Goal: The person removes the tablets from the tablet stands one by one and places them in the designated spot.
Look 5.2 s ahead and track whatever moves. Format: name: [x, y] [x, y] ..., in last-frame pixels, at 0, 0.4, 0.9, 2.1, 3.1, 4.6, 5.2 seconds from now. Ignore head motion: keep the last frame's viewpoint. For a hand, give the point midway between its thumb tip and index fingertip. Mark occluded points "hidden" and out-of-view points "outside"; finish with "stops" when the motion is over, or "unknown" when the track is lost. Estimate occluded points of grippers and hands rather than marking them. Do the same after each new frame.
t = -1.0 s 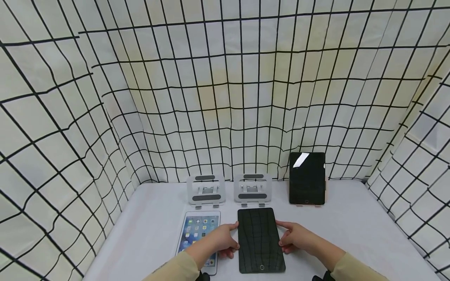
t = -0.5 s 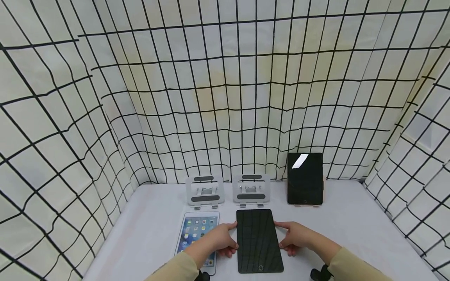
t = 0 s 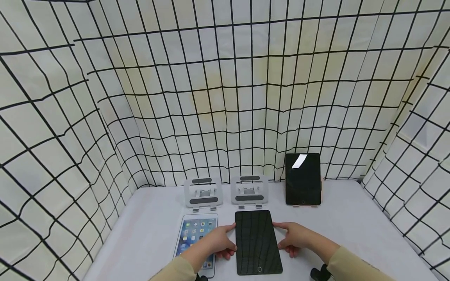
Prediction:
left hand: [229, 236] [229, 234] [230, 225] [243, 213] [261, 200] [276, 184] [279, 178]
right hand: [266, 235] [268, 232] [271, 227] [290, 213] [308, 200] [311, 182] [309, 176]

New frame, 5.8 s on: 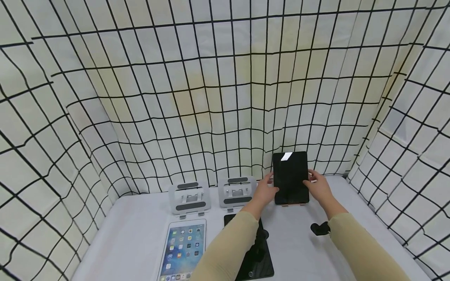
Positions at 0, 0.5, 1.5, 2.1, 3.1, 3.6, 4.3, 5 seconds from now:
black tablet: [291, 178] [292, 178] [293, 178] [293, 178] [293, 180] [292, 187] [297, 199] [302, 210]
left hand: [266, 179] [267, 179] [265, 174] [265, 173] [264, 175] [263, 182] [267, 194] [270, 206]
right hand: [296, 175] [299, 176] [302, 174] [303, 173] [302, 174] [302, 180] [306, 190] [309, 200]

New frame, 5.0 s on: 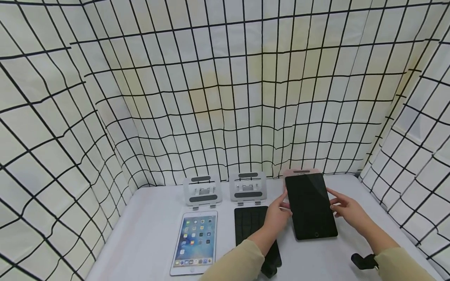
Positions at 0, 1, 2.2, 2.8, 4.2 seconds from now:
black tablet: [311, 205] [318, 219] [325, 233] stops
left hand: [279, 200] [286, 211] [291, 225] stops
right hand: [318, 196] [326, 208] [331, 222] stops

